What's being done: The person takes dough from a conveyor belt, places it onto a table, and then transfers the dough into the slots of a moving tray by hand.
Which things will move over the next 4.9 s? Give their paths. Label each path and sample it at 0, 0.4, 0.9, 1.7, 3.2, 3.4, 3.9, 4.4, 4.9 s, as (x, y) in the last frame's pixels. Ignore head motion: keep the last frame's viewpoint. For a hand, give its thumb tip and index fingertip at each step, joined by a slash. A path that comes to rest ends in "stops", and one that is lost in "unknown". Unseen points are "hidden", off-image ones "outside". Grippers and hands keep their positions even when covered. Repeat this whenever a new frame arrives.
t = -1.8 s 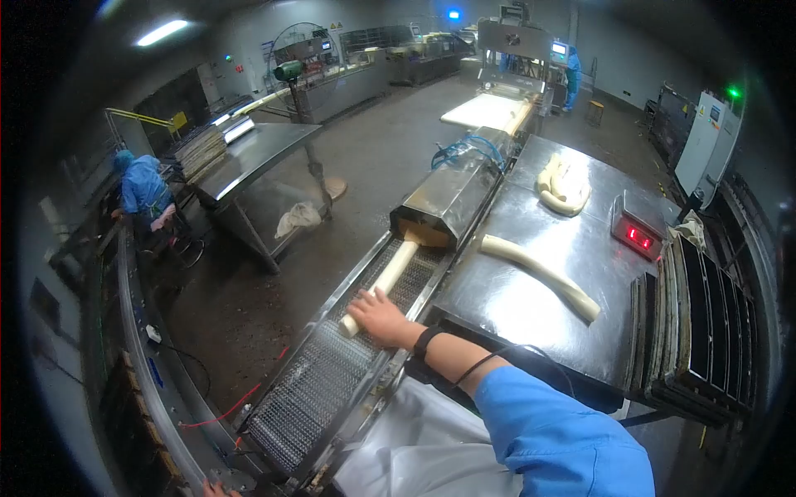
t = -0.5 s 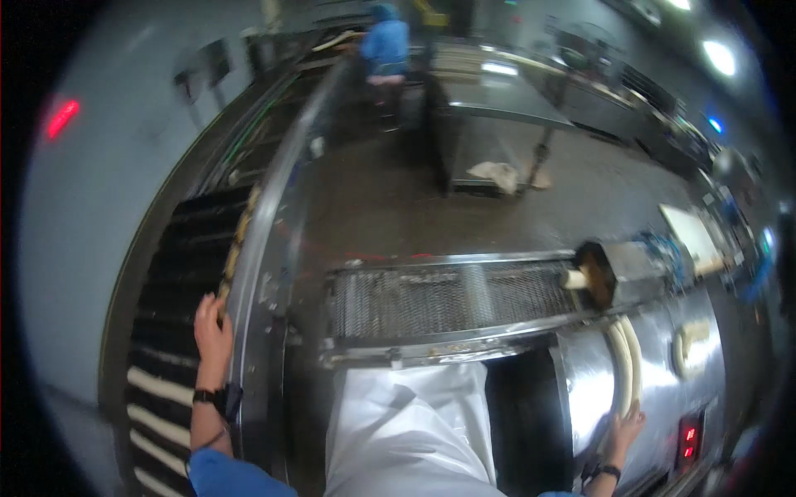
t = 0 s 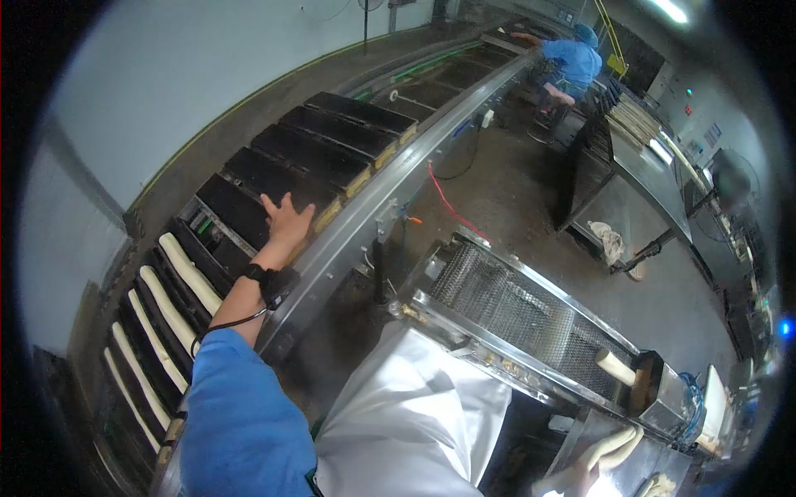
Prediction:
long dough log: (621, 452) (623, 267) (321, 163) (321, 163) (172, 243) (184, 281) (161, 298) (138, 313) (132, 351)
long dough log: (606, 446) (567, 282) (239, 168) (239, 168) (239, 168) (239, 168) (239, 168) (160, 328) (171, 283)
long dough log: (616, 367) (616, 367) (616, 367) (563, 231) (270, 187) stops
long dough log: hidden hidden hidden hidden (584, 362) (584, 362) (564, 343) (538, 329) (511, 314)
black slotted baking tray: (305, 168) (299, 166) (297, 163) (305, 159) (247, 230) (247, 230) (234, 253) (206, 283) (188, 311)
left hand: (309, 204)/(283, 192) (336, 212)/(300, 186) (329, 212)/(286, 175) (340, 208)/(318, 181) (154, 212)/(154, 215) (181, 270)/(169, 267) (170, 303)/(164, 305) (166, 301)/(163, 301) (137, 348)/(137, 347)
right hand: (579, 462)/(592, 450) (674, 310)/(651, 304) (469, 223)/(479, 198) (605, 180)/(601, 171) (514, 340)/(516, 325) (543, 324)/(551, 310) (536, 333)/(549, 311) (507, 316)/(518, 298) (474, 306)/(490, 278)

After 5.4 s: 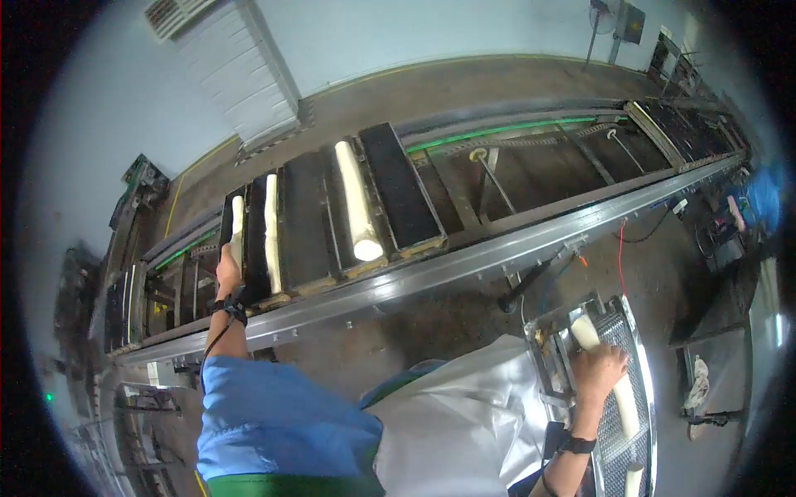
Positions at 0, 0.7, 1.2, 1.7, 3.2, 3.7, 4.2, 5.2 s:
long dough log: (236, 234) (336, 202) (361, 195) (350, 192) hidden hidden hidden hidden
long dough log: (616, 375) (510, 162) (447, 171) (447, 171) hidden hidden hidden hidden
long dough log: (633, 482) (633, 482) (631, 452) (716, 326) hidden hidden hidden hidden
black slotted baking tray: (320, 215) (428, 186) (450, 179) (447, 182) hidden hidden hidden hidden
long dough log: hidden hidden hidden hidden hidden hidden (687, 474) (690, 451)
left hand: (227, 242)/(233, 254) (343, 199)/(339, 216) (373, 195)/(379, 206) (427, 209)/(421, 179) unknown
right hand: (585, 355)/(602, 347) (652, 225)/(656, 183) (617, 423)/(635, 416) (735, 316)/(735, 309) unknown

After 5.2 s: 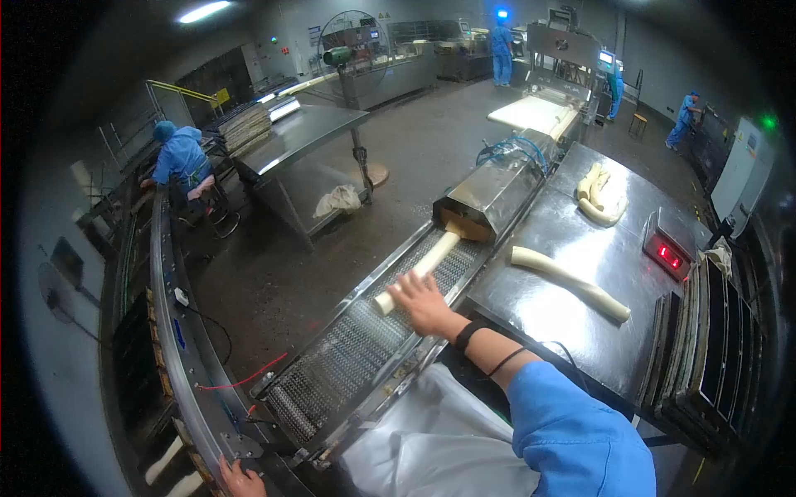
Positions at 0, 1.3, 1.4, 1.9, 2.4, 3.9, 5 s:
long dough log: (572, 281) (554, 265) (549, 266) (475, 328) hidden hidden hidden
long dough log: (420, 268) (548, 280) (541, 279) (486, 340) (132, 432) outside hidden
long dough log: hidden (447, 244) (447, 244) (447, 244) (447, 244) (141, 475) outside
black slotted baking tray: (131, 367) (150, 432) (154, 448) (166, 476) outside outside outside
left hand: (249, 477)/(237, 466) (218, 477)/(206, 469) (202, 481)/(190, 479) (206, 483)/(189, 479) outside outside unknown
right hand: (411, 309)/(395, 283) (587, 317)/(602, 291) (581, 321)/(590, 291) (485, 319)/(478, 302) (114, 409)/(103, 377) (192, 448)/(152, 395) (359, 379)/(345, 369)

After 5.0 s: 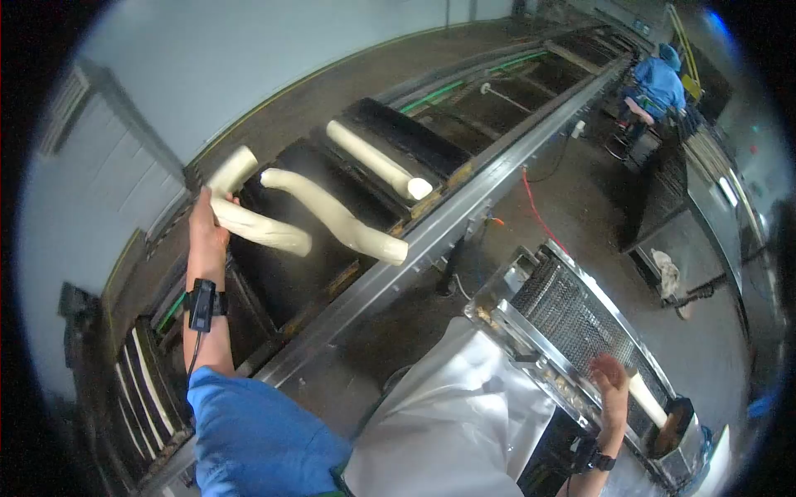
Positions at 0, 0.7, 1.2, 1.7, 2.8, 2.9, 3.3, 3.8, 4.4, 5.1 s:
long dough log: (333, 216) (333, 216) (333, 216) (333, 216) (267, 227) (252, 231) (241, 272) (204, 279) (204, 279) hidden
long dough log: (236, 211) (237, 281) (285, 242) (298, 222) (222, 255) (222, 255) (222, 255) (222, 255) (222, 255) hidden
long dough log: (647, 399) (628, 379) (612, 364) (608, 349) (302, 212) (302, 212) (302, 212) (244, 271) (207, 306) hidden
long dough log: hidden hidden (654, 429) (654, 429) (654, 429) (654, 429) (628, 390) (563, 273) (270, 247) hidden
black slotted baking tray: (342, 199) (342, 199) (342, 199) (342, 199) (342, 199) (342, 199) (288, 250) (256, 268) (223, 307) hidden
left hand: (208, 187)/(218, 186) (243, 271)/(248, 278) (295, 246)/(302, 242) (311, 230)/(303, 203) (247, 213)/(237, 193) (249, 224)/(241, 209) (250, 276)/(244, 273) (244, 257)/(238, 249) (266, 312)/(254, 272) (264, 280)/(273, 251)
right hand: (596, 375)/(600, 358) (597, 357)/(607, 336) (575, 347)/(587, 329) (580, 317)/(593, 305) (610, 346)/(621, 319) (610, 359)/(620, 332) (608, 359)/(619, 343) (695, 328)/(673, 233) (572, 341)/(578, 310) (620, 378)/(640, 360)

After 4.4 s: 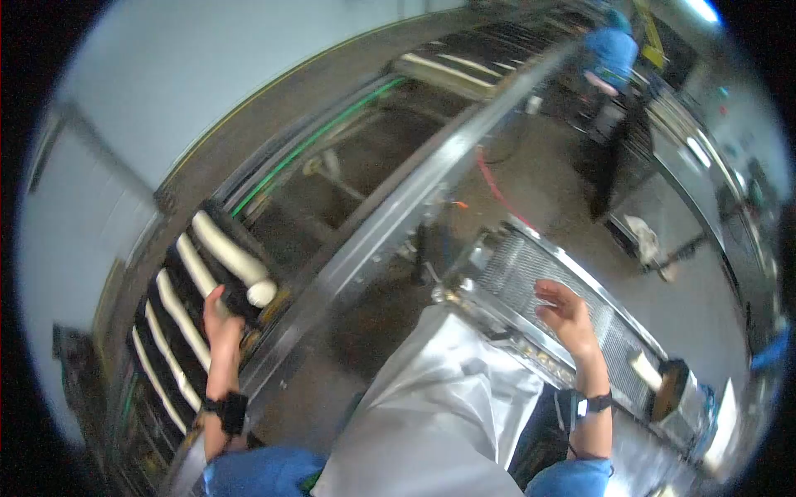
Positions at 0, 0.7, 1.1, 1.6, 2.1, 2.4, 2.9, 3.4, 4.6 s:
long dough log: (645, 370) (647, 365) (656, 375) (607, 488) outside outside outside outside (628, 493)
long dough log: hidden hidden hidden hidden (675, 394) (675, 394) (675, 394) (654, 359) (625, 479)
left hand: (236, 319)/(221, 282) (230, 288)/(235, 259) (400, 238)/(419, 231) (434, 207)/(444, 194) (445, 210)/(450, 197) (426, 203)/(435, 194) stops
right hand: (538, 312)/(541, 280) (603, 346)/(621, 325) (621, 394)/(635, 385) outside (612, 468)/(631, 462) (623, 436)/(636, 444) (631, 395)/(650, 393) (604, 338)/(611, 326) outside

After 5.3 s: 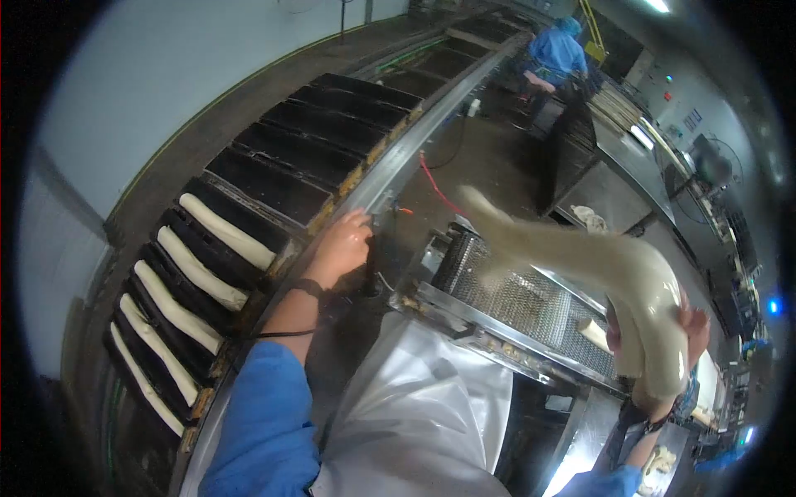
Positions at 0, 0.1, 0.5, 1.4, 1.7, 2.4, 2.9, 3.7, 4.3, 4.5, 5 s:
long dough log: (603, 258) (509, 203) (295, 157) (295, 157) (295, 157) (250, 187) (296, 162) (346, 119) stops
long dough log: (585, 271) (545, 172) (254, 203) stops
long dough log: (596, 334) (596, 334) (596, 334) (577, 151) (353, 115) (368, 104) stops
long dough log: hidden hidden hidden hidden hidden (622, 229) (627, 225) (589, 223) (566, 208) (560, 116) (397, 83)
black slotted baking tray: (317, 143) (317, 143) (317, 143) (317, 143) (317, 143) (319, 149) (364, 129) (405, 91) (386, 96) (382, 100) (370, 107)
left hand: (362, 240)/(369, 234) (364, 235)/(370, 230) (381, 214)/(385, 210) (419, 172)/(421, 171) (422, 165)/(426, 163) (299, 194)/(259, 195) (371, 164)/(319, 159) (437, 116)/(441, 99) (428, 117)/(419, 110) (428, 120)/(416, 112) (417, 120)/(390, 120)
right hand: (681, 306)/(650, 278) (669, 224)/(603, 175) (529, 246)/(532, 218) (615, 125)/(608, 113) (571, 98)/(557, 69) (599, 226)/(614, 221) (599, 210)/(609, 203) (556, 209)/(564, 195) (541, 164)/(544, 166) (581, 94)/(575, 93) (542, 151)/(542, 130)

